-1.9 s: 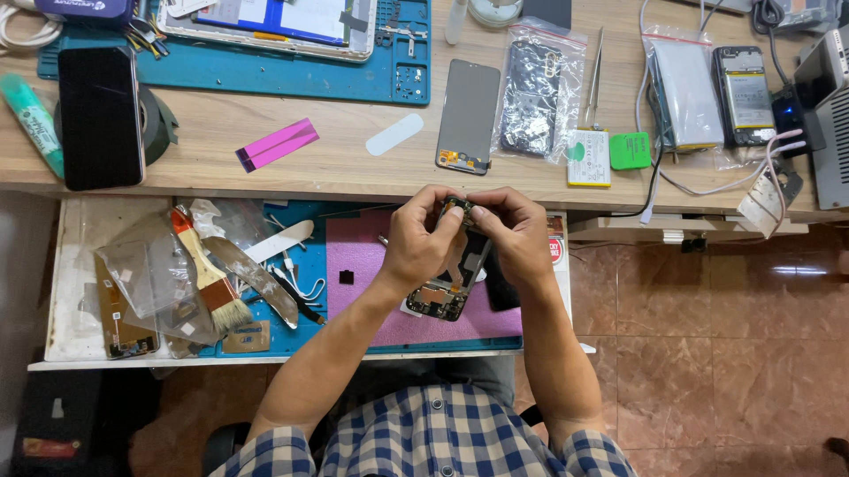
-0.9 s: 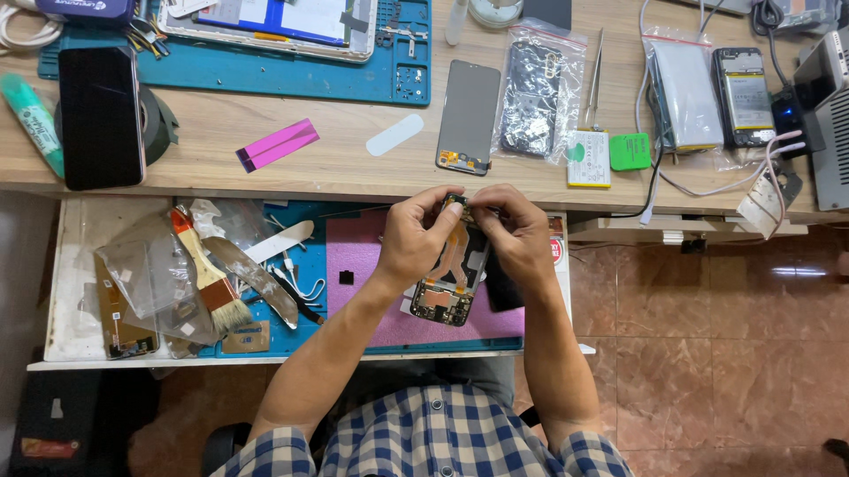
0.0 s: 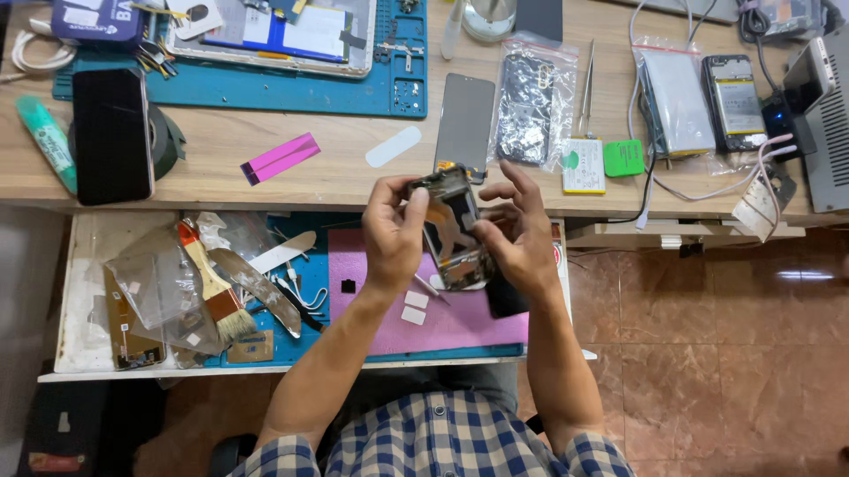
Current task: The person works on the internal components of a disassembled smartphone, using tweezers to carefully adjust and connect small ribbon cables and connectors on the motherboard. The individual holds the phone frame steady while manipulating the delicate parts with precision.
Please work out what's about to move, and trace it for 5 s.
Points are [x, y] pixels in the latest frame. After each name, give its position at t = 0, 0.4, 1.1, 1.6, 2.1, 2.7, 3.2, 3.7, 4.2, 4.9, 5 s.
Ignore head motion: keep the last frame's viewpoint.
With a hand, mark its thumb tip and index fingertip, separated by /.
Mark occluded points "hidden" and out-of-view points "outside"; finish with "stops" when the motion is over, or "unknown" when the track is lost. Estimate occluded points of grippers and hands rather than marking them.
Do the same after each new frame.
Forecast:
disassembled smartphone frame: [452, 228] [458, 196] [497, 198] [500, 199] [501, 200] [490, 196] [491, 199] [499, 201] [498, 202] [497, 230] [497, 230]
left hand: [418, 190]/[421, 180] [415, 188]/[411, 183] [445, 205]/[453, 182] [446, 212]/[453, 179] [444, 216]/[454, 184] [445, 219]/[452, 181] [445, 219]/[454, 182] [446, 220]/[459, 185] stops
right hand: [478, 220]/[509, 161] [462, 236]/[460, 187] [455, 231]/[463, 213] [454, 233]/[455, 219] [455, 231]/[450, 217] [452, 233]/[448, 218] [452, 231]/[448, 217] [456, 227]/[448, 219] [450, 233]/[447, 217] [526, 213]/[538, 194] [524, 213]/[536, 195]

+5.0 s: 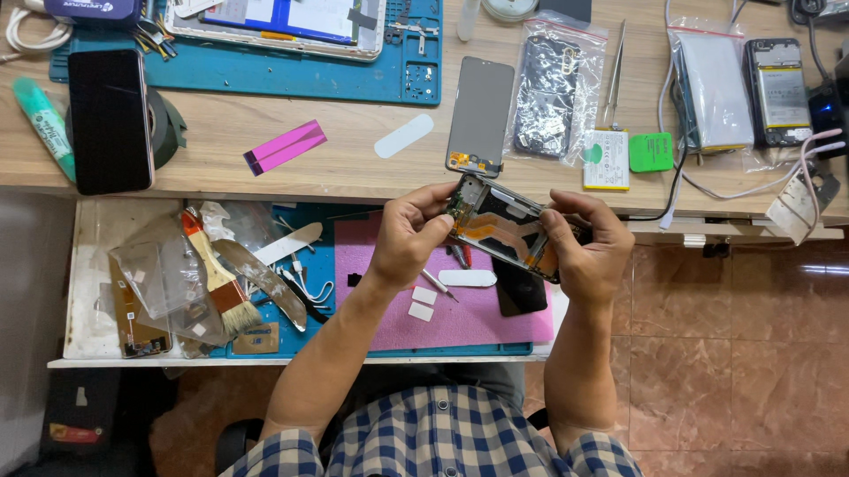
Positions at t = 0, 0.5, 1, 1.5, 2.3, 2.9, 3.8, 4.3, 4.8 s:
disassembled smartphone frame: [512, 228] [512, 226] [512, 226] [514, 224] [517, 221] [506, 258] [461, 230] [463, 186] [445, 180]
metal tweezers: [616, 74] [616, 74] [616, 74] [616, 74] [616, 74] [616, 74] [617, 79] [720, 164] [522, 240]
left hand: [452, 216]/[471, 184] [456, 214]/[472, 179] [458, 214]/[473, 179] [456, 216]/[454, 182] [475, 229]/[475, 208] [470, 251]/[484, 233] [445, 222]/[467, 215] [446, 203]/[470, 164] [429, 204]/[453, 151]
right hand: [542, 210]/[555, 191] [541, 208]/[556, 192] [544, 208]/[557, 194] [548, 202]/[562, 187] [549, 201]/[563, 186] [520, 217]/[516, 187] [637, 87]/[617, 93] [682, 180]/[699, 168] [501, 245]/[517, 235]

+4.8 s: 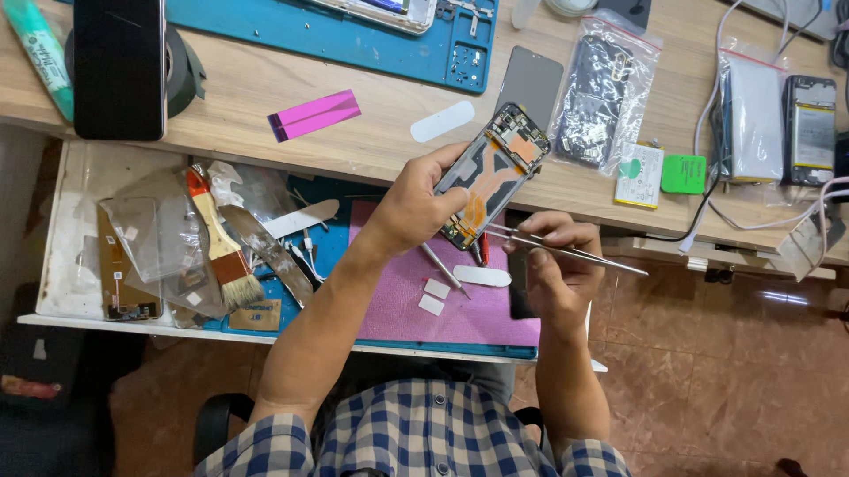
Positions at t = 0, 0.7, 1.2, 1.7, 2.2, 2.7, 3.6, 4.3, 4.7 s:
disassembled smartphone frame: [490, 176] [495, 188] [494, 192] [494, 194] [494, 195] [497, 193] [511, 189] [510, 189] [517, 187]
metal tweezers: [564, 250] [546, 260] [542, 261] [543, 260] [545, 257] [547, 261] [550, 264] [551, 264] [558, 263]
left hand: [469, 199]/[502, 146] [477, 206]/[513, 157] [472, 205]/[509, 159] [471, 208]/[509, 161] [474, 215]/[510, 169] [477, 218]/[510, 167] [463, 234]/[507, 160] stops
right hand: [537, 252]/[553, 243] [506, 262]/[528, 253] [502, 263]/[523, 255] [506, 260]/[528, 255] [511, 257]/[531, 251] [508, 260]/[530, 254] [511, 261]/[534, 255] stops

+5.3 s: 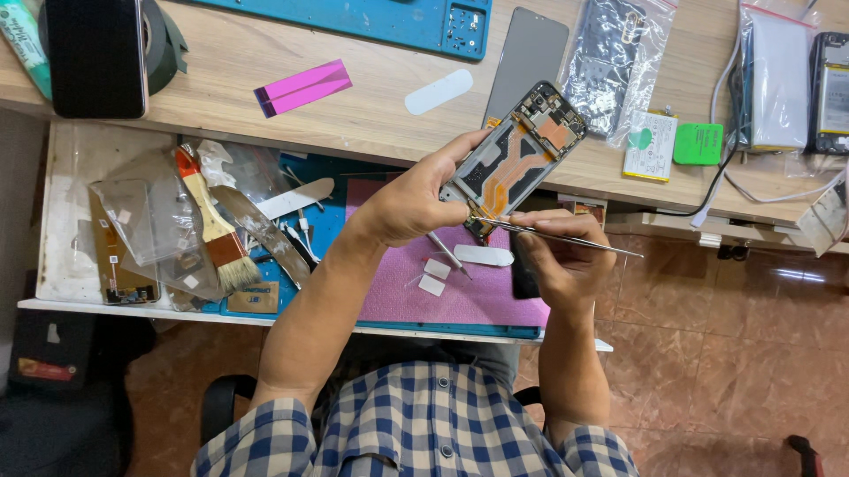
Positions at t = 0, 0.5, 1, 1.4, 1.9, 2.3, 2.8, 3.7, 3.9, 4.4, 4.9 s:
left hand: [459, 210]/[505, 131] [460, 210]/[504, 129] [468, 210]/[506, 128] [470, 210]/[508, 131] [472, 215]/[510, 133] stops

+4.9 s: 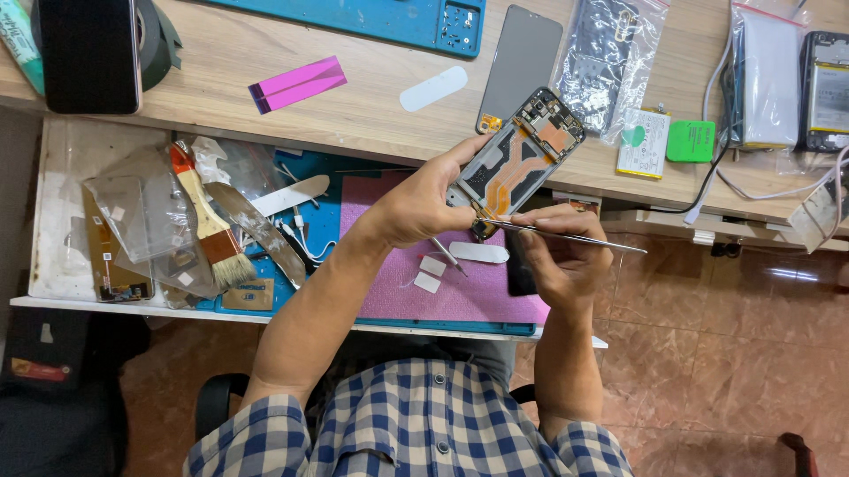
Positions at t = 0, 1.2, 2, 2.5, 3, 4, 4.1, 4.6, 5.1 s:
disassembled smartphone frame: [516, 163] [514, 162] [515, 150] [513, 150] [516, 151] [524, 146] [519, 142] [508, 141] [507, 141]
metal tweezers: [564, 236] [565, 234] [635, 223] [557, 204] [559, 206] [545, 200] [557, 200] [520, 246] [514, 242]
left hand: [471, 215]/[510, 135] [476, 213]/[508, 131] [482, 210]/[513, 122] [479, 212]/[507, 122] [480, 213]/[511, 127] [484, 211]/[507, 122] [482, 215]/[505, 126] [479, 213]/[499, 121] [475, 213]/[498, 118]
right hand: [520, 233]/[542, 228] [521, 230]/[543, 225] [617, 210]/[613, 197] [516, 207]/[541, 172] [518, 207]/[544, 172] [502, 208]/[520, 171] [521, 205]/[538, 171] [483, 224]/[487, 213] [487, 222]/[485, 213]

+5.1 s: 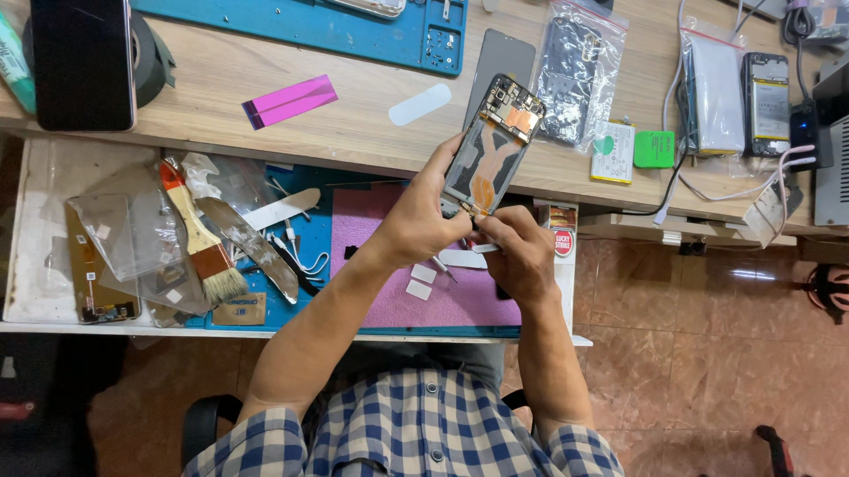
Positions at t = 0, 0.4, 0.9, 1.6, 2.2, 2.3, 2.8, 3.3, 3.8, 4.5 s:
disassembled smartphone frame: [491, 151] [495, 149] [495, 151] [494, 151] [501, 160] [502, 159] [505, 162] [478, 176] [427, 136] [438, 141]
metal tweezers: [501, 245] [506, 254] [516, 251] [529, 250] [538, 222] [538, 220] [546, 213] [540, 205] [654, 78] [642, 25]
left hand: [464, 219]/[482, 130] [465, 211]/[482, 124] [466, 217]/[486, 132] [470, 215]/[486, 128] [487, 217]/[492, 140] [486, 216]/[491, 139] [498, 221]/[497, 154] [480, 174]/[487, 148] [409, 128]/[418, 94] [413, 135]/[426, 103]
right hand: [475, 228]/[473, 219] [472, 229]/[474, 220] [470, 236]/[492, 228] [481, 242]/[529, 197] [504, 216]/[512, 186] [509, 211]/[513, 182] [507, 205]/[516, 182] [514, 206]/[511, 179] [651, 92]/[667, 65] [648, 46]/[643, 37]

